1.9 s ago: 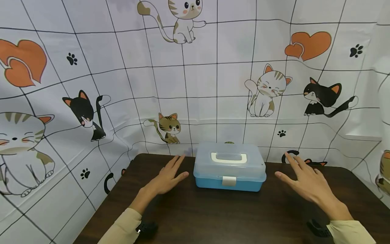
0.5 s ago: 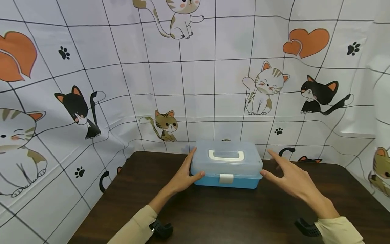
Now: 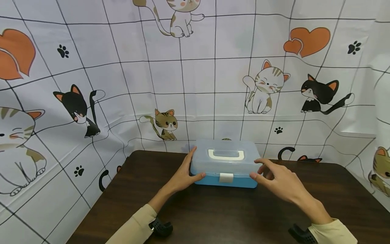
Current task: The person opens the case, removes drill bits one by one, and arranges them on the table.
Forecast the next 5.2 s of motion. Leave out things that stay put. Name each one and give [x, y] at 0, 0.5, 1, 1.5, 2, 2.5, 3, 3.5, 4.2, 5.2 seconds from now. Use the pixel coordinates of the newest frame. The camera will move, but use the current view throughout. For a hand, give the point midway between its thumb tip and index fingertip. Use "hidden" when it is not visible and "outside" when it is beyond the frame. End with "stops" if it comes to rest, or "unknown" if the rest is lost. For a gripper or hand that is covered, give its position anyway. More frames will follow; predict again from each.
right hand: [249, 167] [234, 176] [226, 179] [226, 176] [225, 177] [226, 177] [225, 177] [227, 179] [228, 185] [229, 189]

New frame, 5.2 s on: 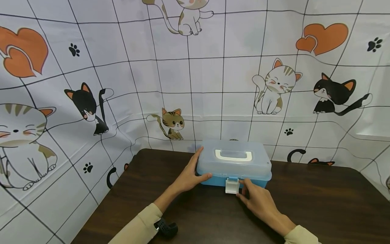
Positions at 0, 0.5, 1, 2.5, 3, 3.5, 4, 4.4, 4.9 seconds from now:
blue plastic case with clear lid: [234, 165] [234, 165] [234, 165] [234, 166] [234, 167] [234, 173] [236, 182] [234, 189] [234, 188]
left hand: [204, 160] [204, 160] [204, 159] [203, 159] [201, 157] [198, 154] [196, 151] [194, 143] [194, 144]
right hand: [236, 191] [237, 189] [237, 186] [261, 168] [265, 161] [270, 157] [275, 153] [276, 153] [271, 154]

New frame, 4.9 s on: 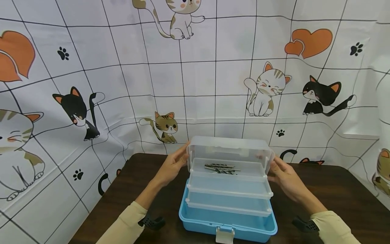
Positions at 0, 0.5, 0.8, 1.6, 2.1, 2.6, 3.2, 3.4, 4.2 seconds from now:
blue plastic case with clear lid: [229, 190] [228, 192] [229, 193] [230, 198] [232, 198] [232, 194] stops
left hand: [188, 147] [188, 148] [188, 150] [188, 162] [191, 167] stops
right hand: [264, 155] [263, 159] [262, 163] [257, 175] [259, 177] [260, 176] [266, 165] [263, 151] [230, 146]

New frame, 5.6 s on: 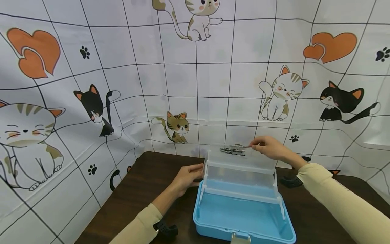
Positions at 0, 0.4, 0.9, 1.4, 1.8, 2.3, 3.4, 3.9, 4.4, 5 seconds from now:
thin metal drill bit: [241, 146] [255, 147] [275, 149] [293, 158] [295, 168] [293, 177] stops
right hand: [248, 147] [262, 146] [283, 149] [299, 159] [300, 169] [300, 176] [298, 177] [298, 169] [283, 157] [262, 149]

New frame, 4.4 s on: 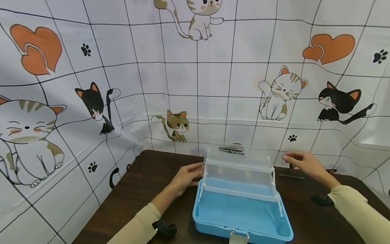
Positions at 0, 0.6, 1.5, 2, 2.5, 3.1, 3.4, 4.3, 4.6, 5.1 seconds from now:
dark twist drill bit: hidden hidden [234, 152] [233, 152] [234, 152] [234, 152] [234, 151] [266, 148] [280, 153] [294, 174]
right hand: [281, 156] [261, 148] [234, 149] [238, 153] [243, 154] [241, 153] [242, 149] [275, 148] [290, 155] [303, 174]

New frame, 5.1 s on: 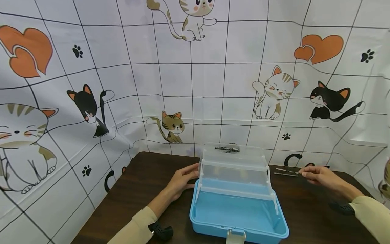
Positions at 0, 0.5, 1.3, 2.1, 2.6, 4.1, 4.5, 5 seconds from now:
right hand: [297, 172] [296, 175] [294, 177] [295, 177] [286, 164] [231, 150] [229, 150] [234, 153]

